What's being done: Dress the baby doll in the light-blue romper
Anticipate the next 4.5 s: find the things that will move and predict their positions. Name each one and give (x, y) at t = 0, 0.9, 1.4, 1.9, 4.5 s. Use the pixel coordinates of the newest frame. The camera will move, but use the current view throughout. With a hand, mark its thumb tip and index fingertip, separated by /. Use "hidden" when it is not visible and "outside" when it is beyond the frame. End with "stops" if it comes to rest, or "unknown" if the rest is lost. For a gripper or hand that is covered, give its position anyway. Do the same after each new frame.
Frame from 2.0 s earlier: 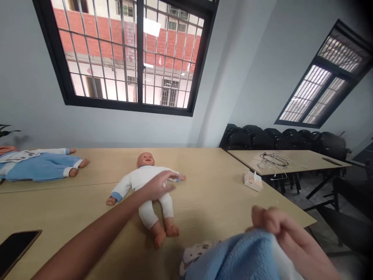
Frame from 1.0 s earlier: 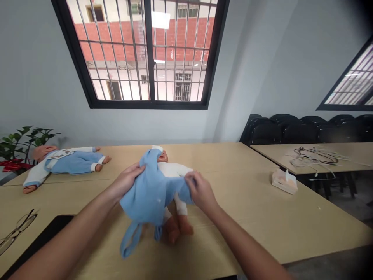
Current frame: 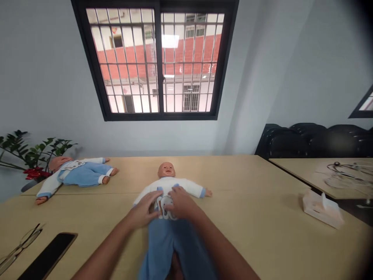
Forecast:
light-blue romper: (170, 237) (172, 228) (159, 222) (175, 223) hidden
baby doll in white bodysuit: (168, 186) (168, 186) (168, 186) (168, 186) (163, 177)
left hand: (162, 212)/(163, 193) (161, 222)/(158, 215) (154, 222)/(153, 224) (164, 236)/(166, 225) unknown
right hand: (164, 206)/(168, 195) (163, 208)/(167, 207) (162, 234)/(159, 215) (168, 212)/(162, 213) (164, 189)/(164, 192)

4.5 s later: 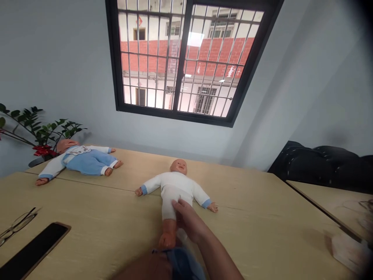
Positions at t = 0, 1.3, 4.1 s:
light-blue romper: hidden (169, 242) (172, 231)
right hand: (171, 199)/(169, 201) (168, 203)/(170, 197) (179, 212)/(175, 211)

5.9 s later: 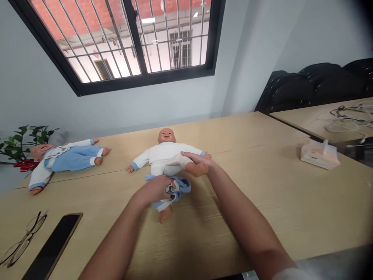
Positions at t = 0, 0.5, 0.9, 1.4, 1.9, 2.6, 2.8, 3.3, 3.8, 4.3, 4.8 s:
light-blue romper: (174, 191) (177, 194) (168, 183) (170, 181) (168, 180) (175, 175) (172, 176) (179, 177) (176, 174) (182, 182) (180, 190)
baby doll in white bodysuit: (167, 158) (166, 158) (166, 156) (166, 156) (164, 154) (170, 158) (167, 158) (168, 159) (167, 159) (171, 167) (173, 170)
left hand: (168, 194)/(172, 193) (171, 195)/(176, 192) (161, 174)/(157, 167) (166, 178)/(171, 173) (163, 175)/(162, 165) (192, 203)/(199, 197) (200, 210)/(203, 197) (162, 176)/(161, 173) (160, 180)/(161, 178) (158, 175)/(158, 172) (171, 206)/(157, 190)
right hand: (181, 152)/(178, 159) (172, 159)/(173, 153) (167, 162)/(171, 151) (168, 159)/(171, 151) (171, 151)/(165, 157) (180, 162)/(187, 154) (181, 178)/(184, 160) (179, 222)/(174, 207) (192, 194)/(193, 187) (208, 240)/(207, 229) (175, 262)/(173, 256)

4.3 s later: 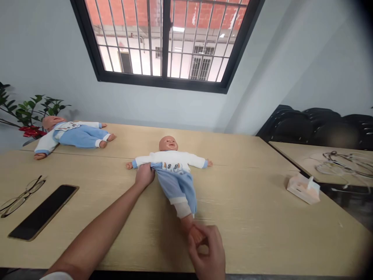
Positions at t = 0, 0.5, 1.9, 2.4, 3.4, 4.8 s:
light-blue romper: (176, 183) (174, 188) (168, 191) (167, 191) (163, 190) (160, 191)
baby doll in white bodysuit: (172, 165) (173, 168) (170, 171) (170, 170) (161, 165) (161, 165)
left hand: (156, 170)/(156, 168) (163, 199)/(153, 183) (139, 252)/(146, 247) (175, 274)/(173, 255) (152, 168)/(151, 167) (152, 170)/(150, 165)
right hand: (190, 235)/(191, 225) (157, 246)/(156, 242) (192, 180)/(192, 182) (189, 174)/(190, 180) (160, 167)/(157, 159) (159, 173)/(161, 169)

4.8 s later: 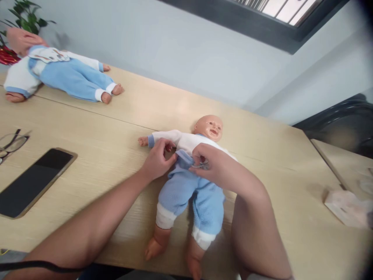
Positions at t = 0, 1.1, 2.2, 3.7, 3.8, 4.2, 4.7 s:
light-blue romper: (191, 193) (195, 189) (191, 183) (191, 182) (189, 180) (194, 187) (199, 196)
left hand: (176, 154)/(174, 148) (168, 153)/(168, 150) (167, 143)/(163, 140) (149, 133)/(151, 136) unknown
right hand: (193, 167)/(198, 164) (196, 144)/(180, 139) (175, 137)/(178, 143) (221, 179)/(221, 180) (227, 179)/(222, 178) (224, 186)/(226, 187) (227, 185)/(226, 192)

